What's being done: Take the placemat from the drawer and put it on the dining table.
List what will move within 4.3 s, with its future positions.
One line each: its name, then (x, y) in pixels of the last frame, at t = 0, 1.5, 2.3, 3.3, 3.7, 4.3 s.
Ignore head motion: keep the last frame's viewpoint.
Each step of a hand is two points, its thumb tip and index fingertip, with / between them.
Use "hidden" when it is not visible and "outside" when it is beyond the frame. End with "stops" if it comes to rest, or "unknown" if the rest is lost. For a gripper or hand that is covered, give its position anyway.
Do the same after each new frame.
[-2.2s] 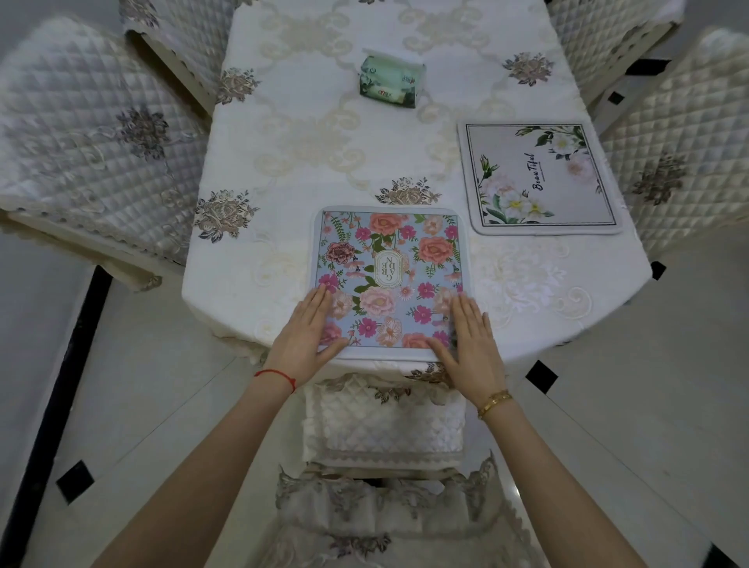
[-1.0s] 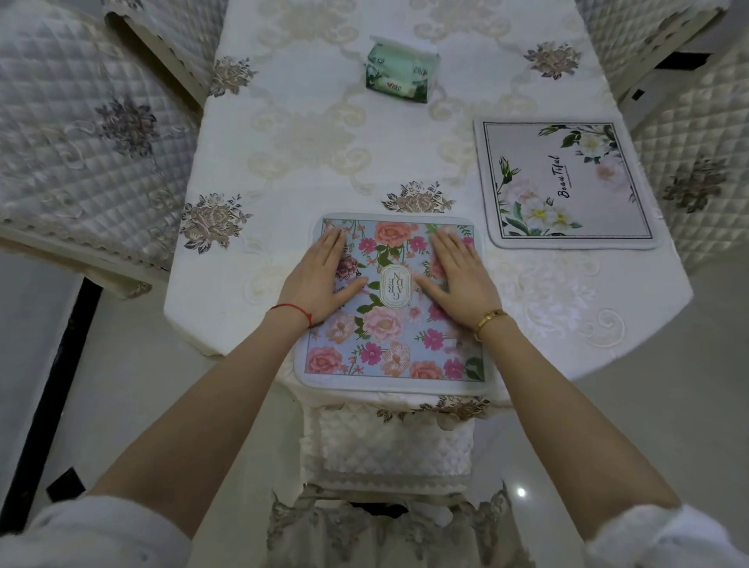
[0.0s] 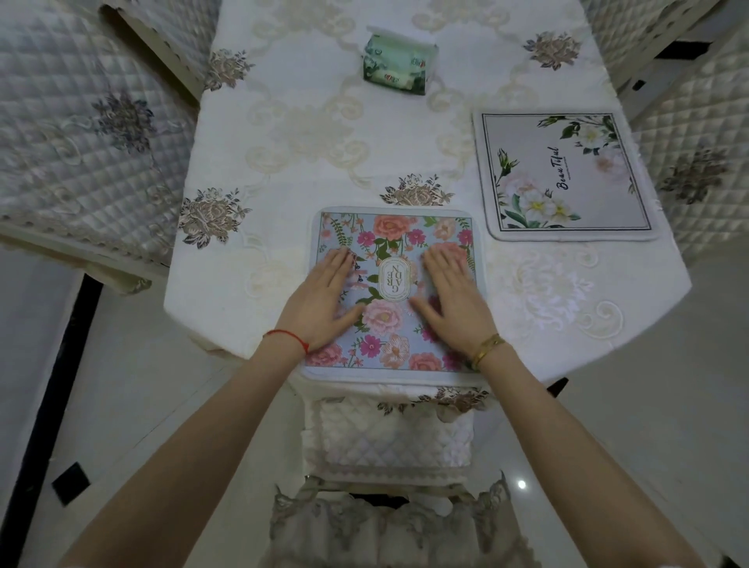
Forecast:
left hand: (369, 301)/(348, 251) (337, 519)/(325, 461) outside outside outside outside
right hand: (412, 294)/(428, 251) (541, 509)/(547, 461) outside outside outside outside

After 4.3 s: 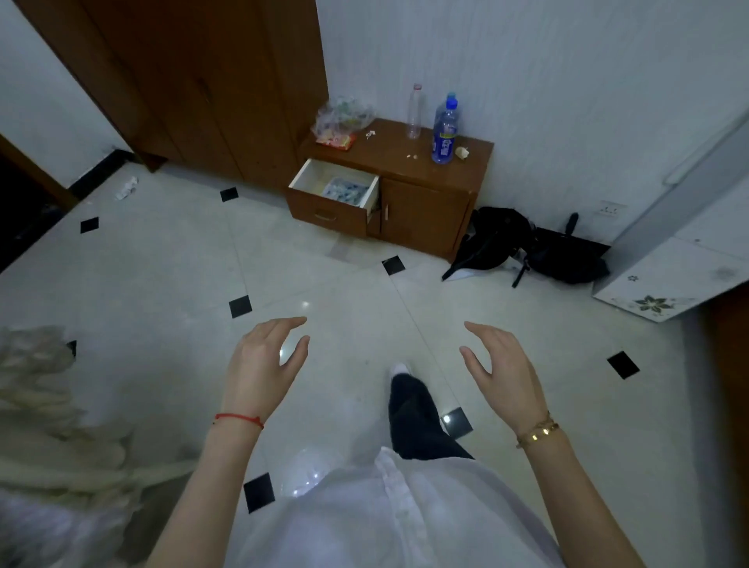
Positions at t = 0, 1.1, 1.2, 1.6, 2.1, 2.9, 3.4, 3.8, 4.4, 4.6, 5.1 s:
blue placemat with white flowers and lettered border: (345, 191) (345, 191) (345, 191) (345, 191) (345, 191) (344, 201) (334, 183) (327, 183) (322, 191) (323, 195) (321, 170)
left hand: (302, 341)/(300, 324) (278, 92)/(279, 82) (277, 82)/(278, 75) (290, 88)/(293, 90) (312, 152)/(314, 149) (318, 199)/(313, 199) (307, 180)/(308, 171) (297, 179)/(298, 170) (291, 188)/(290, 179) (290, 191)/(290, 185) (284, 168)/(286, 156)
right hand: (466, 351)/(469, 328) (361, 119)/(365, 111) (355, 116)/(360, 109) (351, 125)/(357, 123) (356, 167)/(362, 165) (355, 186)/(360, 182) (353, 189)/(359, 186) (347, 195)/(356, 195) (343, 205)/(351, 204) (344, 211)/(348, 208) (342, 188)/(348, 182)

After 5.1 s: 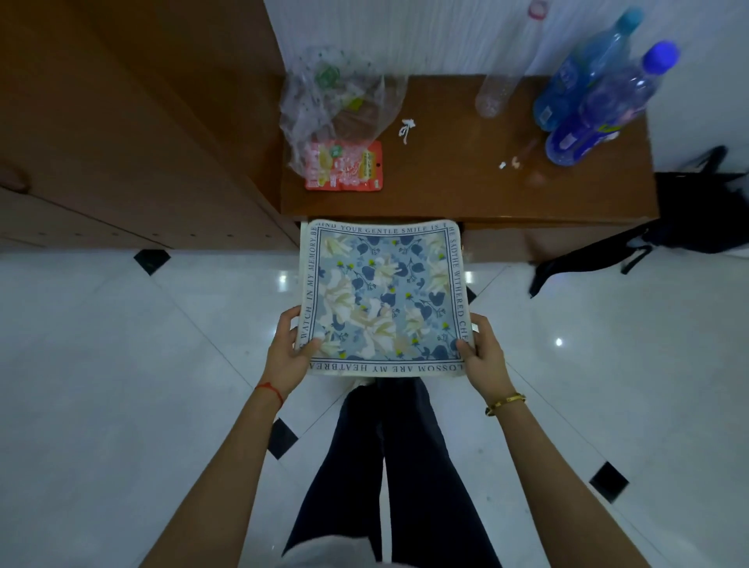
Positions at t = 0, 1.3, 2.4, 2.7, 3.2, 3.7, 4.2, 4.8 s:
blue placemat with white flowers and lettered border: (385, 295) outside outside outside hidden hidden hidden hidden
left hand: (319, 339)/(310, 310) outside outside outside unknown
right hand: (460, 343)/(461, 318) outside outside outside unknown

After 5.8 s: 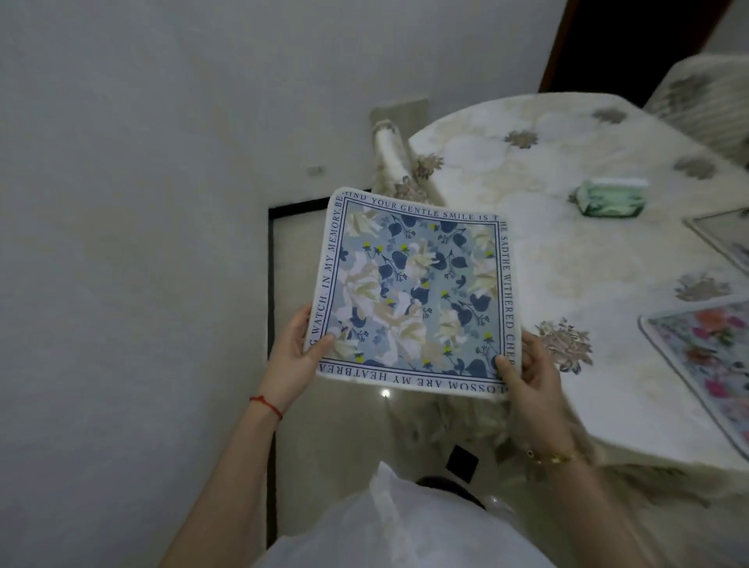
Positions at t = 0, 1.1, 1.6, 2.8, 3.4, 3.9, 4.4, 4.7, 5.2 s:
blue placemat with white flowers and lettered border: (414, 294) (556, 240) (557, 268) stops
left hand: (333, 336)/(328, 305) (500, 212)/(510, 201) (509, 230)/(521, 223) (520, 222)/(529, 211) (578, 243)/(596, 232) (560, 239)/(579, 225) (536, 234)/(553, 223) (519, 251)/(541, 236) (503, 247)/(521, 232)
right hand: (495, 359)/(504, 335) (561, 290)/(581, 288) (552, 308)/(572, 321) (577, 293)/(600, 304) (587, 254)/(614, 254) (594, 266)/(629, 266) (574, 282)/(609, 284) (545, 272)/(574, 271) (541, 294)/(575, 300)

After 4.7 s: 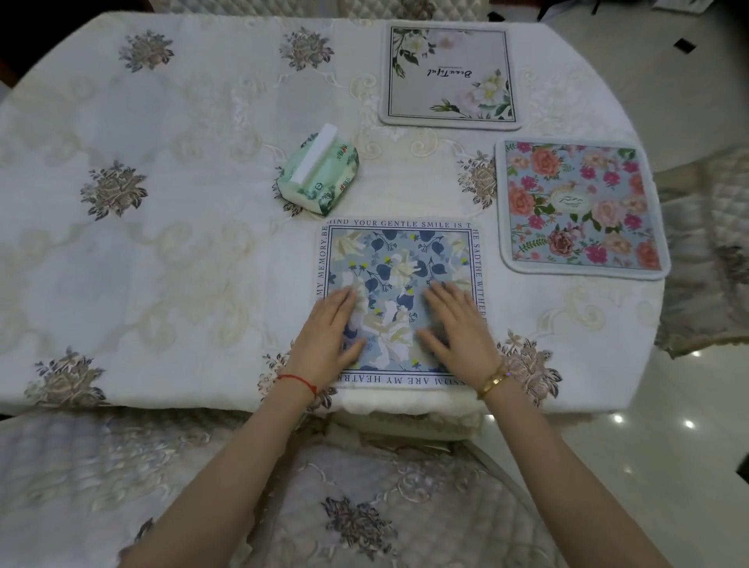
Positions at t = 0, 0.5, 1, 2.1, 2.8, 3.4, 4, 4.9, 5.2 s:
left hand: (365, 336)/(352, 292) (353, 361)/(333, 315) (366, 375)/(345, 325) (369, 266)/(351, 224) (368, 269)/(348, 225) (353, 300)/(330, 258) (345, 355)/(321, 310) (354, 369)/(328, 318) (377, 336)/(359, 285)
right hand: (419, 327)/(427, 288) (454, 357)/(470, 316) (452, 375)/(464, 332) (414, 262)/(429, 225) (430, 258)/(447, 217) (453, 301)/(471, 262) (445, 353)/(461, 308) (456, 366)/(471, 325) (407, 338)/(421, 293)

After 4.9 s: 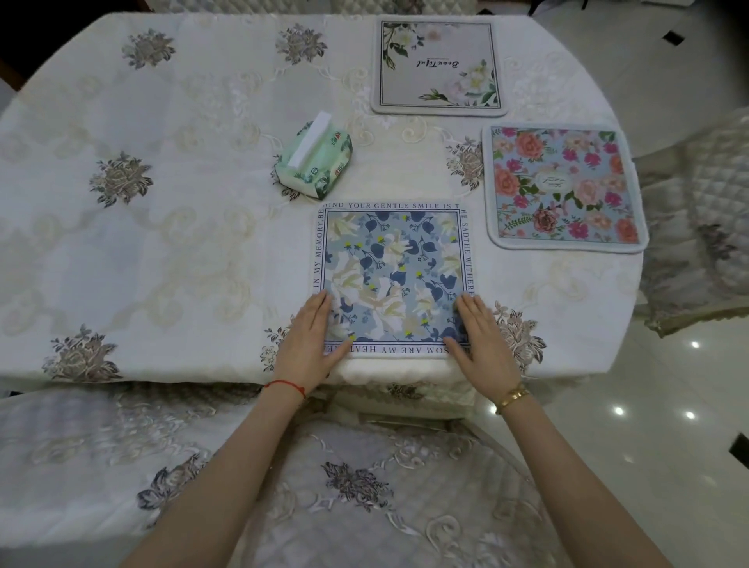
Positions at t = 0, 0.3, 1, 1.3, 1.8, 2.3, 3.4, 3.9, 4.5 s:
left hand: (350, 339)/(325, 293) (372, 309)/(354, 262) (374, 239)/(359, 202) (366, 240)/(346, 199) (379, 239)/(364, 199) (359, 261)/(338, 220) (362, 340)/(340, 294) (334, 348)/(321, 306) (343, 390)/(339, 359)
right hand: (446, 334)/(460, 296) (400, 310)/(413, 268) (389, 243)/(398, 210) (410, 243)/(428, 204) (387, 238)/(398, 201) (420, 260)/(437, 223) (407, 340)/(420, 295) (466, 345)/(483, 310) (507, 395)/(515, 363)

